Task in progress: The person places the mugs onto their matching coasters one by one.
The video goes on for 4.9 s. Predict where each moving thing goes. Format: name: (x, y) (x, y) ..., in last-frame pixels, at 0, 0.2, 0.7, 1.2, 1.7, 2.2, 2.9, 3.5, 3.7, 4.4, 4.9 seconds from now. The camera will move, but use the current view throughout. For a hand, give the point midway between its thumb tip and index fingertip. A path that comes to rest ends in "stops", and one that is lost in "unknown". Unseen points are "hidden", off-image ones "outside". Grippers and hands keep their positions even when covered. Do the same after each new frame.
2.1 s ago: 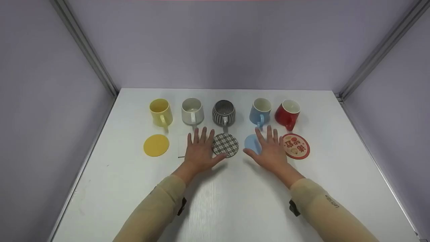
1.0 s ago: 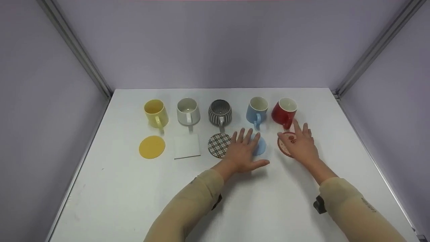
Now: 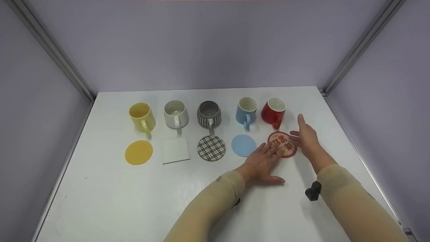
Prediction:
right hand: (302, 119) (300, 119) (298, 119) (290, 118) (283, 116) (280, 118) (277, 119) (276, 118) (276, 118) (277, 115) (280, 115)

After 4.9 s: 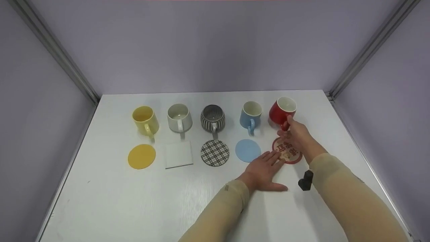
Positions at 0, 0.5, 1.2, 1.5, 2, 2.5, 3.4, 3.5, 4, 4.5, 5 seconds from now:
red mug: (283, 111) (284, 112) (285, 113) (287, 115) (290, 118) (293, 122) (297, 130) (297, 132) (298, 137) (297, 139) (297, 141)
right hand: (285, 120) (288, 120) (289, 122) (290, 125) (294, 127) (297, 132) (301, 141) (301, 142) (302, 147) (301, 150) (301, 151)

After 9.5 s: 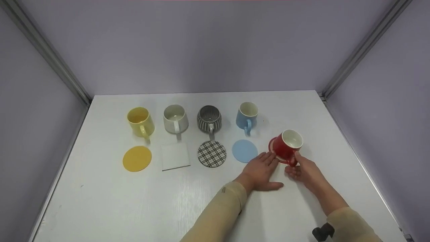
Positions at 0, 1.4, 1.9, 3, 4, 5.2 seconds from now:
right hand: (291, 156) (294, 155) (304, 146) (268, 123) (253, 125) (247, 124)

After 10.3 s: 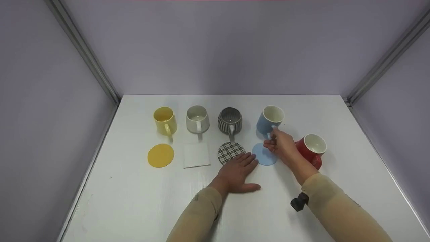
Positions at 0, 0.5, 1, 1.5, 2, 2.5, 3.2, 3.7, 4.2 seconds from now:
light blue mug: (270, 121) (271, 122) (271, 124) (273, 125) (274, 127) (272, 130) (275, 134) (274, 137) (273, 141)
right hand: (271, 133) (272, 134) (273, 137) (275, 139) (277, 142) (274, 145) (277, 148) (278, 152) (277, 155)

